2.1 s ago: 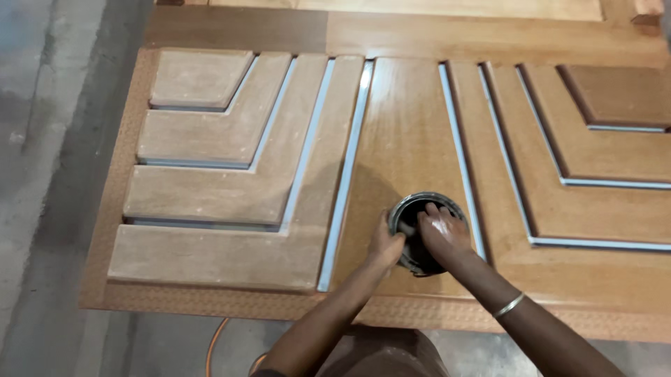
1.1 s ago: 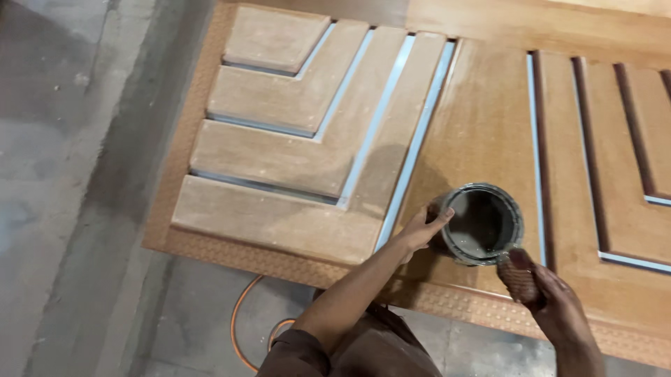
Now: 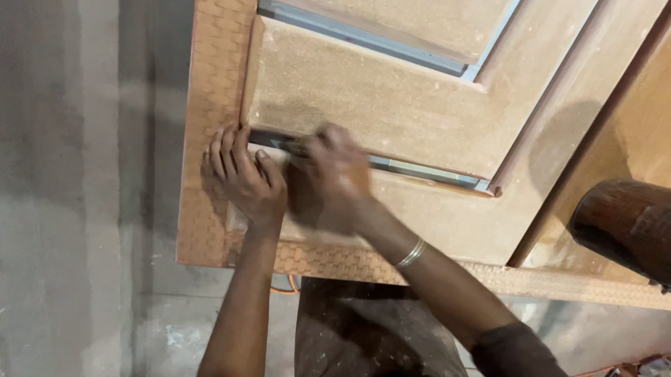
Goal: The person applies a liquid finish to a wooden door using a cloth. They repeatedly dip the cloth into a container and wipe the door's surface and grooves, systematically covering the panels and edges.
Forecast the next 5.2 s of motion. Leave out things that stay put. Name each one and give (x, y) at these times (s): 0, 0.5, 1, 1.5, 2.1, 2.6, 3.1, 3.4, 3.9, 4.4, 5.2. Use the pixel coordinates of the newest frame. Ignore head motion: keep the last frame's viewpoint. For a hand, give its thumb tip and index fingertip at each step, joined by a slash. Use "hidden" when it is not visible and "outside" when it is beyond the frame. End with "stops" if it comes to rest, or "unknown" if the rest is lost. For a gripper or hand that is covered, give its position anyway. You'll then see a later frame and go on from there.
stained wiping cloth: (304, 150) (361, 163) (295, 146) (293, 148) (273, 149) (283, 159) (440, 183) (350, 166) (442, 185) (520, 183) (521, 196)
left hand: (260, 150)/(247, 127) (236, 154)/(214, 131) (237, 158)/(216, 135) (247, 163)/(228, 135) (247, 164)/(232, 139) (246, 166)/(233, 142) (266, 164)/(254, 144) (276, 164)/(265, 144) (281, 160)/(268, 141) (285, 158)/(274, 139) (307, 176)/(300, 153)
right hand: (317, 175)/(318, 160) (355, 164)/(365, 153) (288, 150)/(294, 137) (293, 156)/(298, 144) (301, 170)/(293, 152) (312, 188)/(301, 167) (442, 188)/(427, 179) (360, 192)/(358, 163) (450, 190)/(455, 198) (530, 193)/(530, 190) (520, 200)/(525, 193)

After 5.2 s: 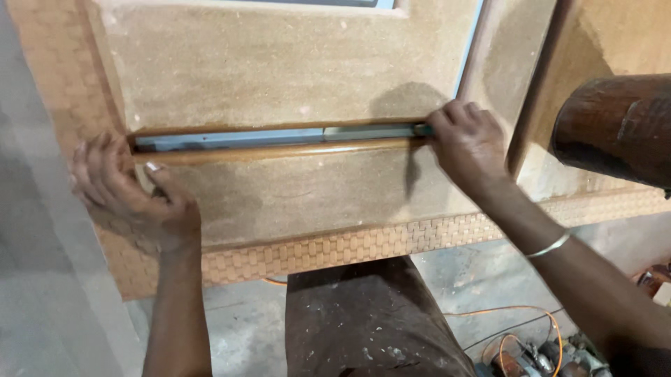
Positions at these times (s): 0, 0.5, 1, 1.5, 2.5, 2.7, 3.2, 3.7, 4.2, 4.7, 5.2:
stained wiping cloth: (425, 130) (433, 133) (464, 105) (480, 70) outside outside outside outside outside outside outside
left hand: (147, 168)/(125, 143) (263, 165)/(246, 137) (375, 127)/(370, 98) (436, 10)/outside outside outside outside outside outside outside outside
right hand: (425, 135)/(428, 127) (448, 136)/(435, 123) (502, 101)/(451, 93) (511, 82)/(475, 75) unknown

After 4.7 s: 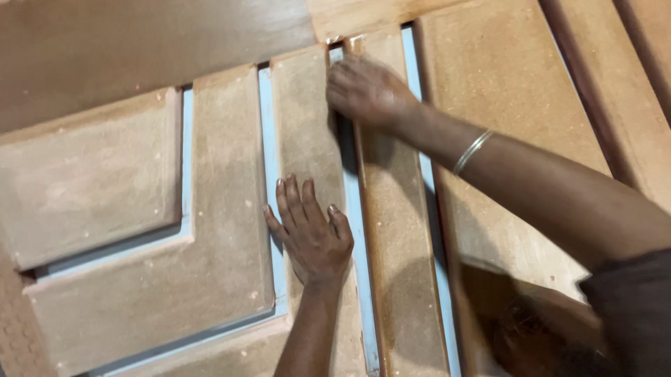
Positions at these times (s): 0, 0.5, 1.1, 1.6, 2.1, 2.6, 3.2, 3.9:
stained wiping cloth: (335, 89) (333, 98) (335, 125) (328, 62) (326, 78) (335, 123) (383, 367) outside
left hand: (329, 206)/(306, 177) (331, 205)/(309, 176) (331, 207)/(309, 179) (330, 205)/(306, 177) (329, 207)/(306, 178) (327, 210)/(309, 179) (339, 220)/(332, 191) (329, 228)/(325, 199)
right hand: (367, 102)/(339, 83) (378, 118)/(335, 89) (358, 128)/(334, 109) (330, 42)/(333, 33) (367, 109)/(337, 64) (347, 136)/(328, 117) outside outside

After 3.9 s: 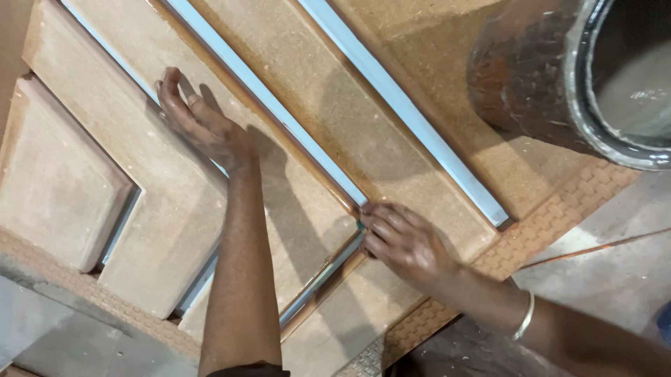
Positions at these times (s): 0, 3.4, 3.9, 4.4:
stained wiping cloth: (364, 225) hidden (408, 164) (383, 368)
left hand: (191, 100)/(168, 74) (235, 82)/(185, 46) (235, 78)/(189, 45) (335, 219)/(312, 200)

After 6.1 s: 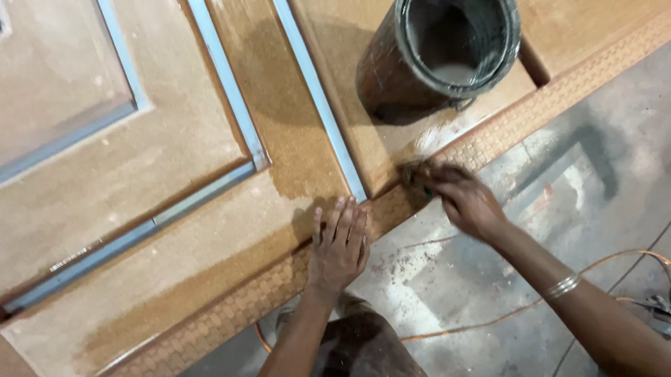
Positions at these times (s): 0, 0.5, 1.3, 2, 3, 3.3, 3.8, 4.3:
stained wiping cloth: (418, 177) (447, 21) (462, 163) (131, 333) outside (193, 210) outside (7, 375)
left hand: (365, 239)/(362, 209) (370, 236)/(360, 206) (329, 272)/(315, 246) outside outside outside outside outside
right hand: (453, 193)/(429, 172) (454, 38)/(452, 23) (465, 160)/(446, 148) (144, 360)/(116, 336) outside (208, 231)/(182, 212) outside outside

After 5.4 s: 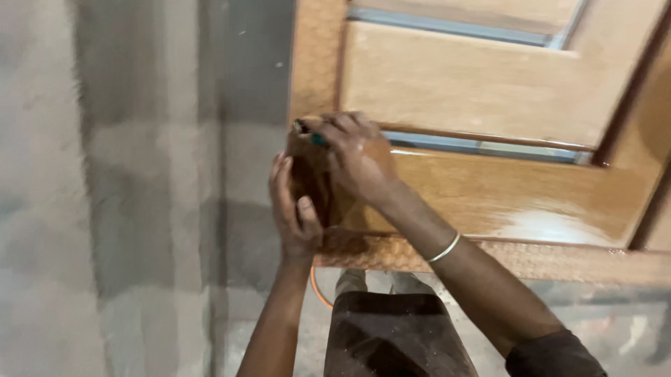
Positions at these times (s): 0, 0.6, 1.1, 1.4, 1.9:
stained wiping cloth: (311, 132) (659, 132) (546, 218) (624, 248) outside
left hand: (303, 194)/(287, 160) (347, 179)/(327, 148) (579, 84)/(602, 39) (668, 54)/outside outside
right hand: (338, 144)/(311, 114) (657, 155)/(647, 135) (543, 247)/(555, 226) (610, 271)/(616, 247) (670, 246)/outside

